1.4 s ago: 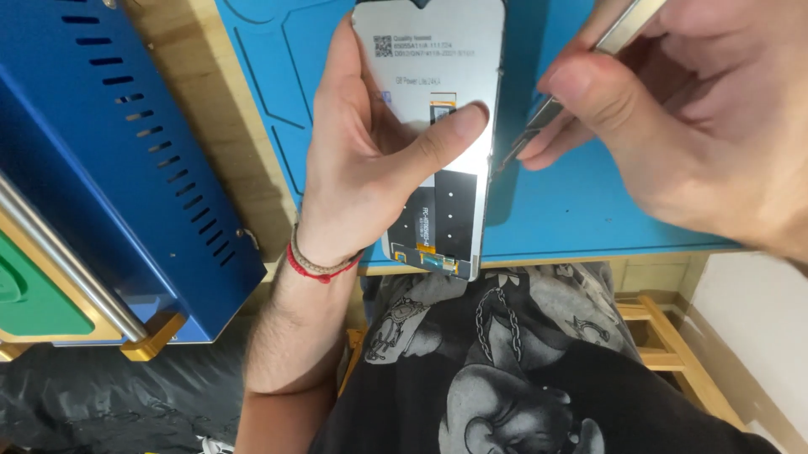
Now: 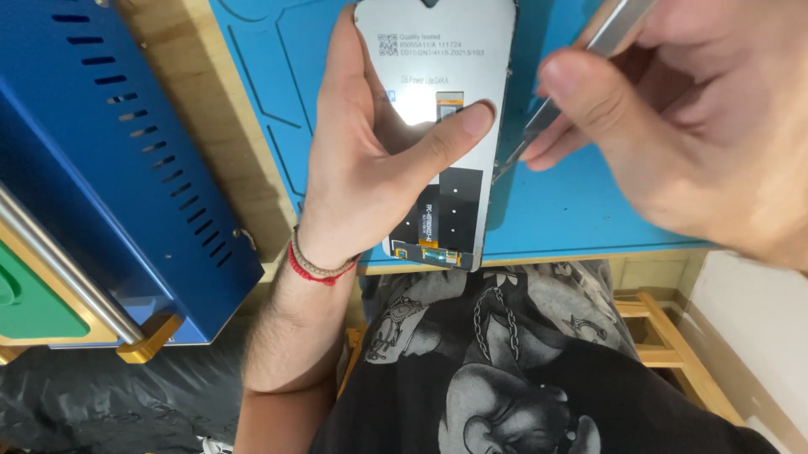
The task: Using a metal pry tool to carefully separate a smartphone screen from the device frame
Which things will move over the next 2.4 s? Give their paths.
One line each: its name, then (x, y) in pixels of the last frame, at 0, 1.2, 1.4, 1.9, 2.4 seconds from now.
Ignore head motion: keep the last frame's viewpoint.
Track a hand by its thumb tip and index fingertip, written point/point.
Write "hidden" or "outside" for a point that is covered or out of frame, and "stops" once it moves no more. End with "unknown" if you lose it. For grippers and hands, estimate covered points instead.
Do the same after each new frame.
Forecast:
metal pry tool: (585, 63) (569, 101) (570, 98) (574, 88) (545, 108)
right hand: (531, 101)/(548, 120) (517, 147)/(536, 155) (523, 123)/(534, 135) (529, 119)/(545, 132) (508, 146)/(504, 150)

